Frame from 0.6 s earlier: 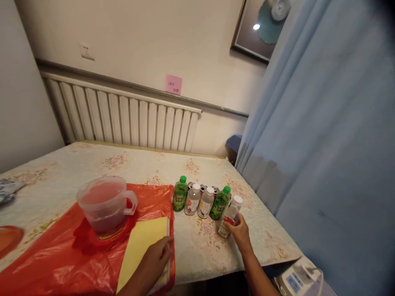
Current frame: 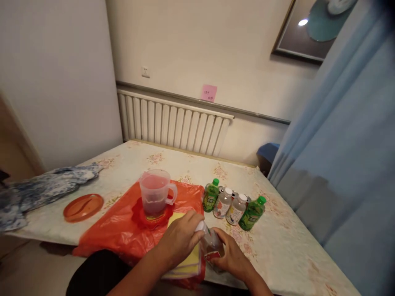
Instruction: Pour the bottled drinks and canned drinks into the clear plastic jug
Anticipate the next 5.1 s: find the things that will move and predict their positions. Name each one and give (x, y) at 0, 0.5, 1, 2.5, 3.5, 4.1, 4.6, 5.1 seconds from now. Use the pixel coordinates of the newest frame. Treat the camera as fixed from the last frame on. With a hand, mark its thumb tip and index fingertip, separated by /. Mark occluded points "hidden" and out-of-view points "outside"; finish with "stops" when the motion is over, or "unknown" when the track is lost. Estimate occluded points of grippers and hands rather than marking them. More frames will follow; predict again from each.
clear bottle with red and white label: (211, 243) (181, 224) (173, 221) (182, 182) (177, 167) (175, 166) (175, 173) (182, 196)
white bottle cap: (200, 227) (157, 220) (145, 219) (134, 223) (138, 228) (137, 228) (138, 226) (144, 209)
left hand: (200, 230)/(206, 223) (165, 213)/(162, 218) (153, 223)/(162, 209) (143, 222)/(146, 220) (142, 232)/(147, 218) (141, 234)/(147, 218) (142, 230)/(144, 216) (147, 214)/(148, 205)
right hand: (212, 259)/(208, 231) (185, 236)/(183, 216) (179, 233)/(173, 214) (184, 188)/(184, 177) (181, 166)/(174, 164) (178, 167)/(172, 166) (177, 180)/(176, 169) (182, 202)/(178, 186)

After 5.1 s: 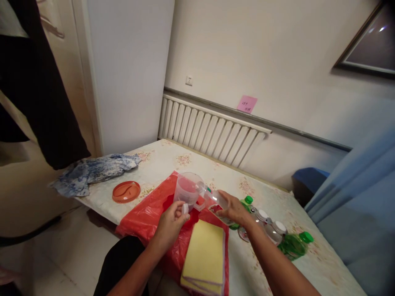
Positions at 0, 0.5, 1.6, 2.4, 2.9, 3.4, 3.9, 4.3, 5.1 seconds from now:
clear bottle with red and white label: (217, 205) (215, 230) (204, 243) (171, 173) (176, 173) (176, 168) stops
green tea bottle: (294, 246) (294, 246) (294, 246) (294, 246) (294, 246) (294, 246) (294, 246) (292, 246) (245, 250)
white bottle cap: (185, 209) (196, 216) (192, 224) (171, 161) (175, 159) (178, 157) stops
green bottle cap: (306, 238) (306, 238) (306, 238) (306, 238) (306, 238) (306, 238) (306, 238) (306, 234) (243, 234)
left hand: (187, 214)/(187, 205) (195, 224)/(201, 212) (195, 228)/(200, 217) (175, 163)/(173, 159) (182, 161)/(181, 158) (180, 156)/(176, 148) (211, 211)/(210, 206) (222, 237)/(222, 234) (238, 237)/(246, 231)
right hand: (217, 211)/(214, 193) (216, 242)/(212, 223) (206, 257)/(208, 223) unknown

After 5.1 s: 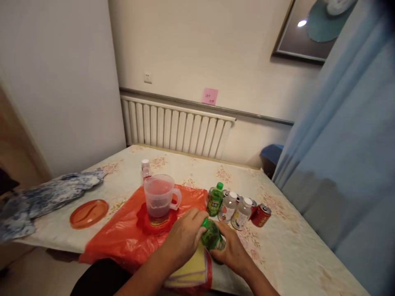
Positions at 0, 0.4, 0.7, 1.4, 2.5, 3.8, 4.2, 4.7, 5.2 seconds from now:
green tea bottle: (212, 236) (189, 215) (185, 190) (189, 176) (179, 169) (178, 183) (186, 213) (187, 230) (191, 242)
green bottle cap: (204, 223) (156, 212) (146, 231) (146, 240) (148, 241) (147, 233) (156, 212) (169, 222) (173, 232)
left hand: (203, 227)/(210, 219) (164, 208)/(162, 212) (152, 230)/(154, 223) (151, 244)/(157, 234) (153, 243)/(159, 234) (151, 235)/(155, 226) (159, 216)/(160, 209) (170, 226)/(175, 218) (171, 232)/(181, 228)
right hand: (214, 248)/(207, 226) (193, 225)/(184, 208) (191, 195)/(184, 186) (189, 179)/(184, 173) (175, 171)/(173, 171) (183, 187)/(180, 179) (188, 220)/(179, 203) (192, 241)/(184, 223) (194, 253)/(186, 232)

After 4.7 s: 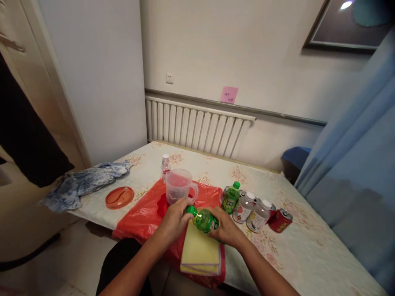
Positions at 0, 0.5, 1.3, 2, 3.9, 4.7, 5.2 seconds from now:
green tea bottle: (206, 221) (209, 232) (214, 234) (215, 237) (156, 174) stops
green bottle cap: (190, 210) (194, 219) (202, 216) (205, 213) (156, 161) stops
left hand: (190, 215)/(195, 208) (191, 220)/(200, 218) (197, 218)/(205, 216) (204, 213)/(206, 207) (161, 173)/(154, 168) (150, 183)/(140, 180) (183, 229)/(178, 225)
right hand: (210, 232)/(202, 214) (211, 243)/(204, 223) (214, 243)/(207, 220) (213, 245)/(208, 223) unknown

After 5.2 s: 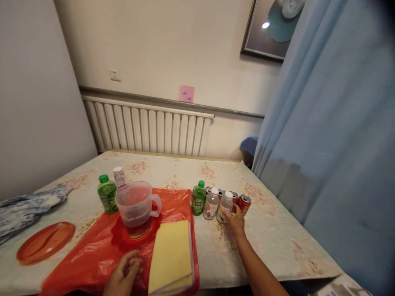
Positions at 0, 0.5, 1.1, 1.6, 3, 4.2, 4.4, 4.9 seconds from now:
clear bottle with yellow fruit label: (225, 208) (223, 216) (192, 248) (170, 245) (163, 189) (158, 176) (155, 176) (160, 182)
white bottle cap: (229, 195) (227, 202) (180, 241) (151, 241) (124, 272) (121, 273) (121, 272) (121, 262)
left hand: (141, 259)/(138, 254) (169, 259)/(168, 255) (180, 246)/(187, 233) (157, 240)/(156, 229) (132, 266)/(127, 279) (129, 268)/(128, 277) (129, 267)/(129, 274) (126, 260)/(130, 257)
right hand: (224, 209)/(231, 204) (219, 217)/(225, 209) (192, 264)/(186, 234) (174, 260)/(166, 234) (171, 192)/(164, 181) (150, 183)/(146, 180) (147, 183)/(143, 182) (161, 187)/(152, 181)

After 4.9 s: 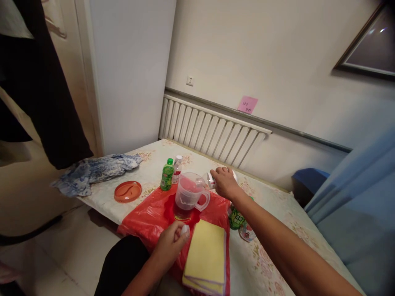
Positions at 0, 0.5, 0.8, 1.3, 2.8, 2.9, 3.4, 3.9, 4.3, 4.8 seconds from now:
clear bottle with yellow fruit label: (217, 179) (215, 207) (215, 222) (205, 235) (162, 183) stops
clear bottle with red fruit label: (248, 231) (248, 231) (248, 231) (248, 231) (248, 231) (248, 231) (248, 231) (255, 222) (246, 237) (234, 250)
white bottle cap: (185, 231) (194, 204) (203, 214) (195, 224) (162, 171) stops
left hand: (189, 232)/(188, 231) (195, 209)/(196, 200) (203, 218)/(207, 209) (197, 230)/(202, 220) (160, 177)/(155, 165) (158, 179)/(153, 168) (193, 243)/(194, 237) (198, 256)/(199, 252) (221, 248)/(222, 233) (231, 240)/(231, 235)
right hand: (217, 184)/(211, 175) (216, 216)/(214, 205) (217, 233)/(216, 220) (207, 252)/(205, 221) (230, 290)/(225, 268) (233, 287)/(228, 267) (262, 246)/(265, 239) (250, 219)/(258, 221) (245, 241)/(249, 230) (234, 266)/(230, 237)

